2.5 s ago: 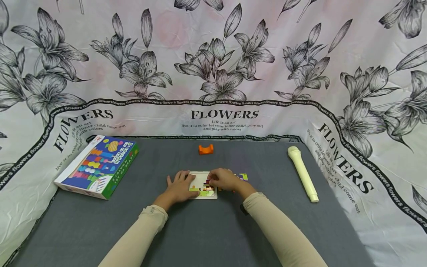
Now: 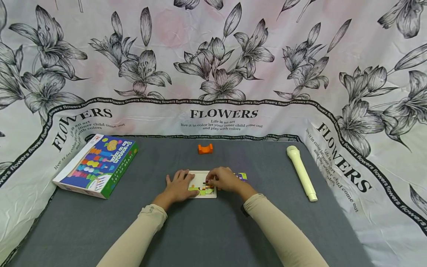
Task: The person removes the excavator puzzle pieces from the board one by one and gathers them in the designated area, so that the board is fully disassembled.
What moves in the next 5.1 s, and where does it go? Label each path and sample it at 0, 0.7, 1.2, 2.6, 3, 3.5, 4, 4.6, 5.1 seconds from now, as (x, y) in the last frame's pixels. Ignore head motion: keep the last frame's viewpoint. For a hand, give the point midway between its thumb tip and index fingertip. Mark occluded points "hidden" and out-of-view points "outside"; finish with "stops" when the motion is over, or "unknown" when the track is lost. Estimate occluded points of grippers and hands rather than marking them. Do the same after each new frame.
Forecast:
purple and red puzzle piece: (209, 182) (209, 182) (209, 182) (209, 177) (225, 175) (245, 183) stops
right hand: (210, 180) (210, 181) (211, 182) (211, 177) (226, 174) (247, 182) (247, 183) (218, 183) (197, 187)

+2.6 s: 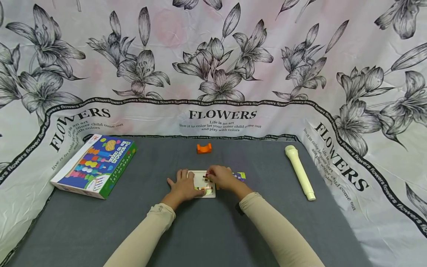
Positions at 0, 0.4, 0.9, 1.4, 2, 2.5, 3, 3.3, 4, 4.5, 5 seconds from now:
purple and red puzzle piece: (207, 177) (224, 174) (244, 183) stops
right hand: (210, 177) (225, 174) (246, 182) (245, 183) (217, 183) (196, 187) (194, 188) (195, 187) (195, 184) stops

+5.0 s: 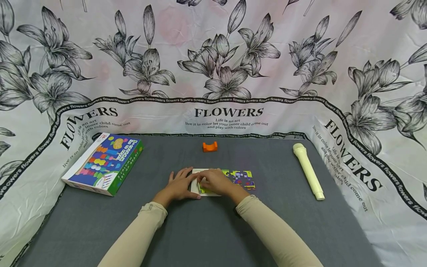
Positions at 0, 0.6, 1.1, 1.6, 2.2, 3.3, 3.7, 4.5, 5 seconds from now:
green and blue corner puzzle piece: (202, 188) (200, 186) (200, 186) (214, 185) (227, 195) hidden hidden (228, 195) (228, 195)
lime green edge puzzle piece: (206, 191) (206, 191) (206, 191) (206, 191) (206, 191) (206, 191) (205, 191) (239, 194) (239, 197)
right hand: (202, 183) (201, 183) (202, 182) (218, 180) (229, 189) (210, 191) (209, 191) (241, 193) (243, 196)

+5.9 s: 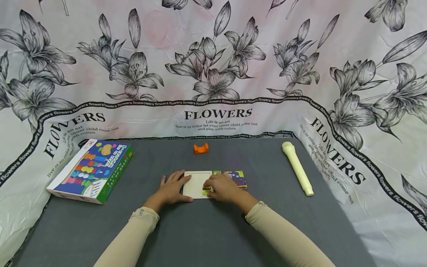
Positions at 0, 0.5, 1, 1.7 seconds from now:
green and orange corner puzzle piece: (207, 191) (207, 190) (206, 190) (235, 189)
right hand: (209, 191) (208, 190) (208, 191) (238, 191)

